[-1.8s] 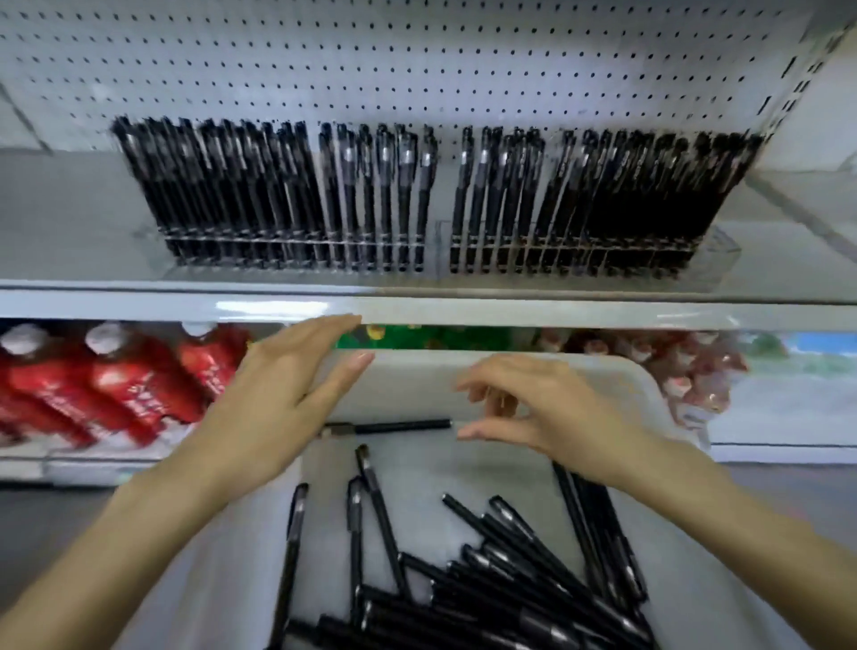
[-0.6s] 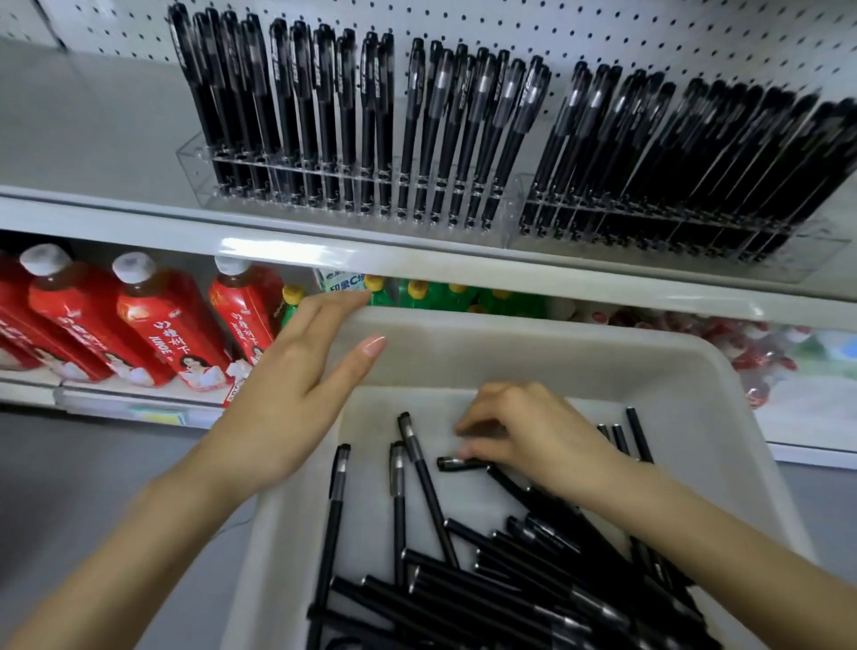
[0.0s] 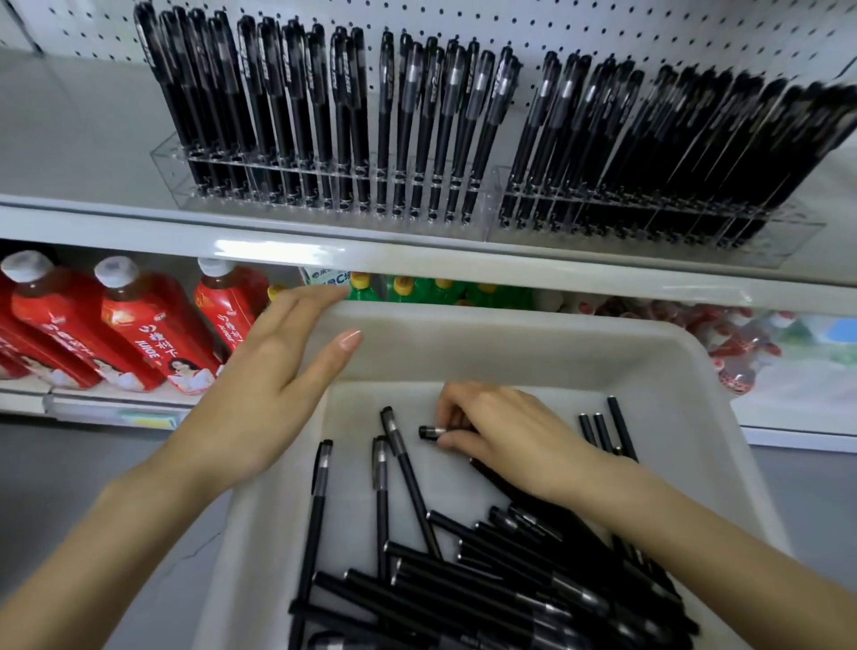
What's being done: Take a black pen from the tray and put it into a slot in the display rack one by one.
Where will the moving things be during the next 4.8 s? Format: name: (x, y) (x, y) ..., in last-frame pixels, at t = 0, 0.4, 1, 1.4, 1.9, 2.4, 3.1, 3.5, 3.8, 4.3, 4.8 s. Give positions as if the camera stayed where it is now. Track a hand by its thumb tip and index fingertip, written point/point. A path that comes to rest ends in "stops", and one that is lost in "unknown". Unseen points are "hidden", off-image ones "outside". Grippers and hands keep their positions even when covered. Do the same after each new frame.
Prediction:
white plastic tray: (495, 509) (495, 509) (495, 509) (495, 509) (495, 509) (495, 509) (513, 518) (498, 505) (485, 476) (449, 454) (413, 428)
black pen: (475, 434) (583, 325) outside outside outside (852, 164) hidden hidden hidden hidden hidden
black pen: (411, 482) (411, 482) (411, 482) (411, 482) (411, 482) (411, 482) (411, 482) (411, 482) (421, 443) (390, 406) (337, 369)
left hand: (352, 334)/(354, 283) (497, 223)/(486, 183) (722, 253)/(671, 241) (753, 248)/(711, 186) (715, 254)/(665, 231) (753, 235)/(758, 148) (304, 453)/(293, 399) (288, 438)/(300, 408) (284, 393)/(301, 360) (254, 378)/(274, 343) (225, 343)/(246, 312)
right hand: (430, 434)/(435, 419) (574, 287)/(575, 238) outside outside outside outside (379, 448)/(381, 389) (370, 447)/(368, 382) (387, 419)/(390, 373) (369, 371)/(353, 339) (306, 317)/(293, 288)

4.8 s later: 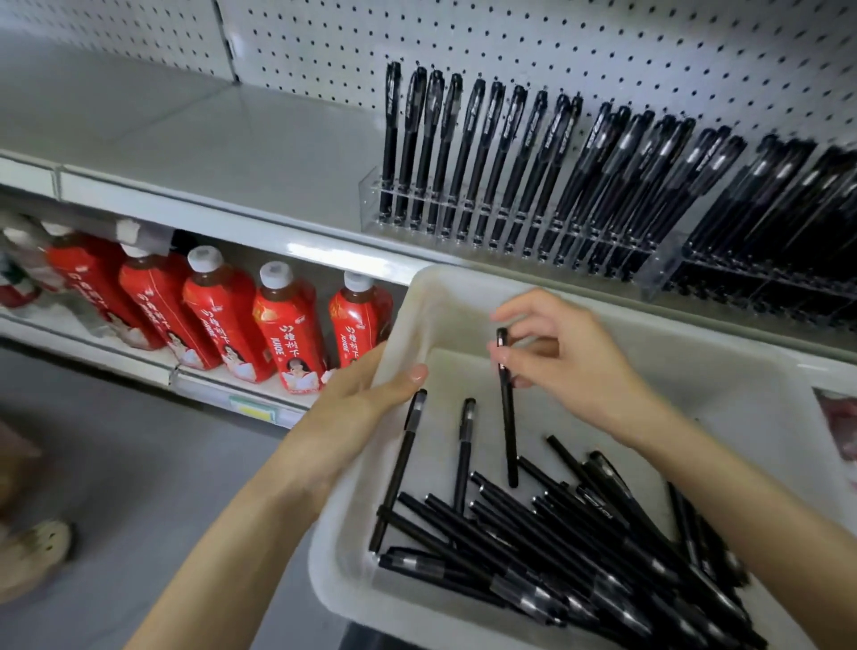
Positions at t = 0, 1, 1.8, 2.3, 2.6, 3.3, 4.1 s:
white plastic tray: (589, 482) (514, 340) (514, 340) (514, 340) (514, 340) (592, 478) (602, 475)
black pen: (508, 406) (385, 84) (379, 130) (381, 149) stops
left hand: (425, 366)/(443, 340) (351, 187)/(362, 176) (347, 188)/(363, 173) (339, 184)/(363, 175) (351, 216)/(361, 196) (404, 394)/(429, 376) (406, 394)/(428, 372)
right hand: (485, 351)/(487, 324) (389, 28)/outside (369, 65)/(372, 41) (367, 87)/(371, 60) (393, 89)/(395, 58) (432, 429)/(448, 393) (465, 412)/(468, 389)

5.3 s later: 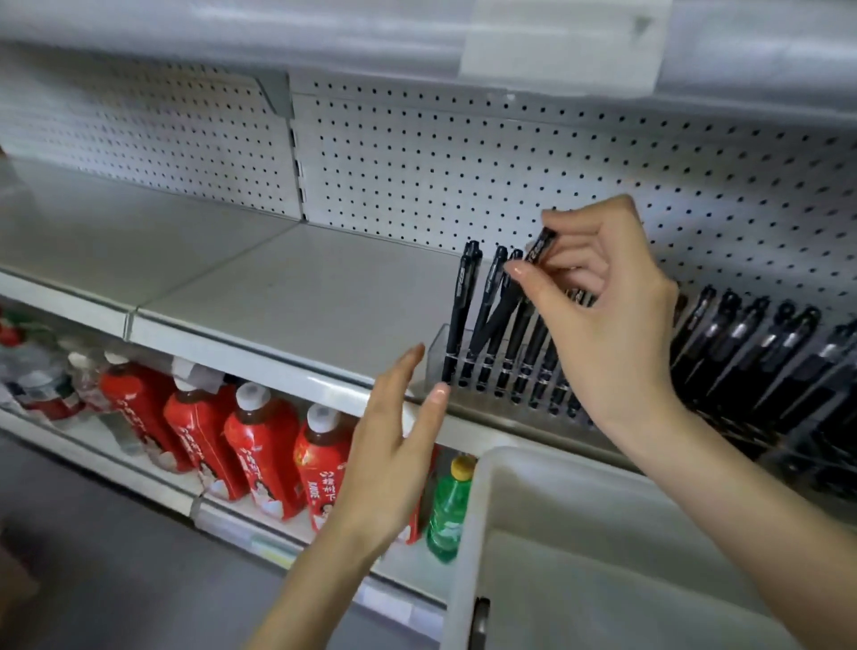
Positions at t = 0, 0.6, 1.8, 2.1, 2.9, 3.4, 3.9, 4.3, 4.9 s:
white plastic tray: (649, 590) (649, 590) (649, 590) (649, 590) outside outside outside stops
black pen: (506, 302) (482, 315) (479, 320) stops
black pen: (479, 626) (479, 626) (479, 626) (479, 626) outside outside (589, 317) (515, 314) (498, 335)
left hand: (445, 388)/(426, 335) (463, 383)/(446, 324) (463, 396)/(440, 335) (484, 549)/(426, 452) (489, 644)/outside (485, 618)/(526, 599) (439, 373)/(414, 335) (437, 376)/(420, 337) (425, 369)/(418, 331)
right hand: (510, 262)/(550, 220) (474, 284)/(492, 246) (478, 290)/(489, 244) (499, 364)/(518, 330) outside/(509, 627) (543, 618)/(553, 577) (608, 261)/(661, 226) (525, 271)/(545, 241) (508, 293)/(506, 265)

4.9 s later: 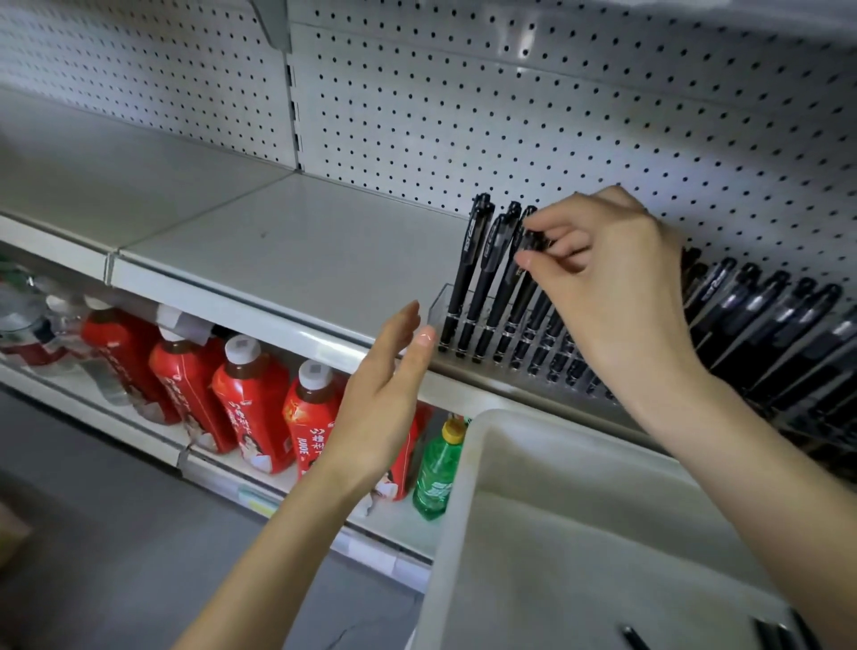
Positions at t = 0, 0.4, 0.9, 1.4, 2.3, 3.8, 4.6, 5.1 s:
white plastic tray: (643, 583) (643, 583) outside outside (655, 648) (641, 627) stops
black pen: hidden hidden hidden hidden outside outside (584, 273) (551, 287)
left hand: (427, 326)/(420, 288) (453, 425)/(439, 378) outside/(455, 551) outside/(487, 623) outside (507, 498)/(471, 421) (460, 328)/(438, 287) (463, 328)/(439, 283)
right hand: (521, 250)/(521, 220) (559, 281)/(561, 244) outside outside outside (793, 610)/(772, 573) (586, 219)/(630, 185) (547, 244)/(573, 226)

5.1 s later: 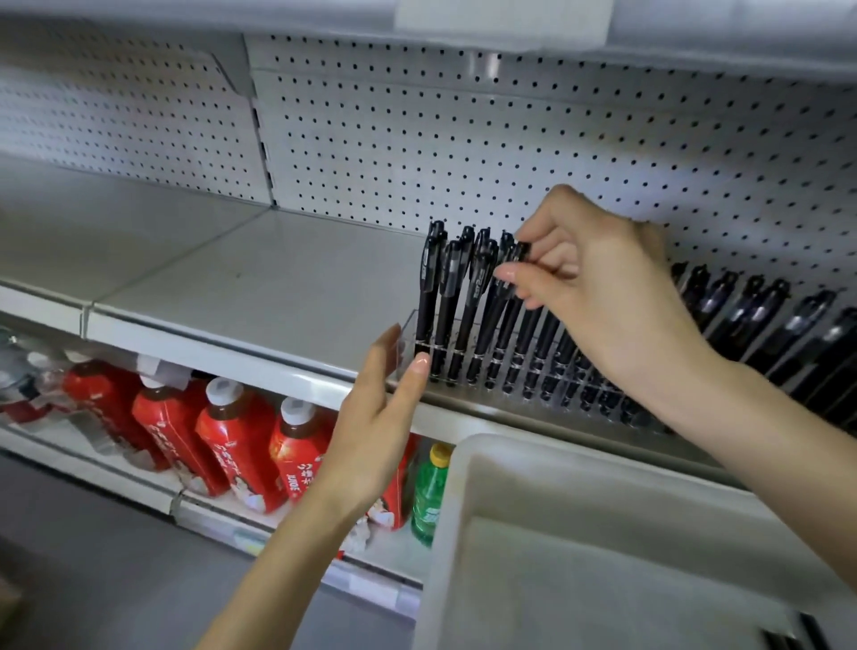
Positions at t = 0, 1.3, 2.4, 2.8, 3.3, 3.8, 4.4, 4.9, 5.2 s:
black pen: (495, 311) (557, 391) hidden hidden hidden hidden hidden hidden hidden
black pen: outside outside outside (800, 446) (570, 309) (521, 326) (518, 327) (562, 388) hidden
left hand: (424, 356)/(403, 310) outside/(513, 500) (587, 628)/(532, 499) (451, 379)/(440, 363) (439, 354)/(390, 317) (431, 356)/(393, 322) (424, 354)/(387, 318) (564, 556)/(499, 447) (612, 640)/(525, 479)
right hand: (496, 267)/(518, 247) outside (771, 645)/(755, 594) (754, 349)/outside (569, 248)/(621, 228) (511, 272)/(527, 245) (506, 290)/(519, 246) (708, 567)/(709, 523) outside

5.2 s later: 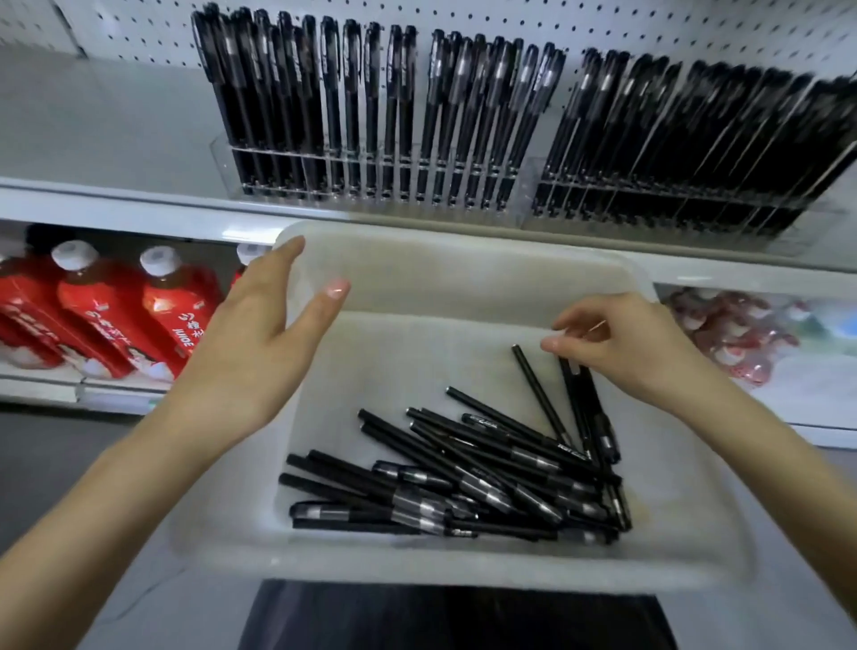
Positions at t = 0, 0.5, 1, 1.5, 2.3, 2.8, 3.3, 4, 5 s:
black pen: (541, 395) (541, 395) (499, 391) (502, 369) (386, 108) (330, 70) (320, 107) (326, 107) hidden
left hand: (341, 279)/(307, 218) (351, 295)/(319, 229) (355, 293)/(324, 232) (356, 288)/(325, 229) (235, 148)/(191, 121) (230, 143)/(195, 115) (222, 134)/(187, 107) (272, 308)/(249, 252) (300, 330)/(258, 267)
right hand: (535, 341)/(547, 331) (521, 368)/(544, 323) (518, 399)/(523, 399) (516, 396)/(541, 400) (364, 20)/outside (307, 14)/outside (303, 67)/(317, 29) (478, 298)/(482, 299) (487, 423)/(502, 426)

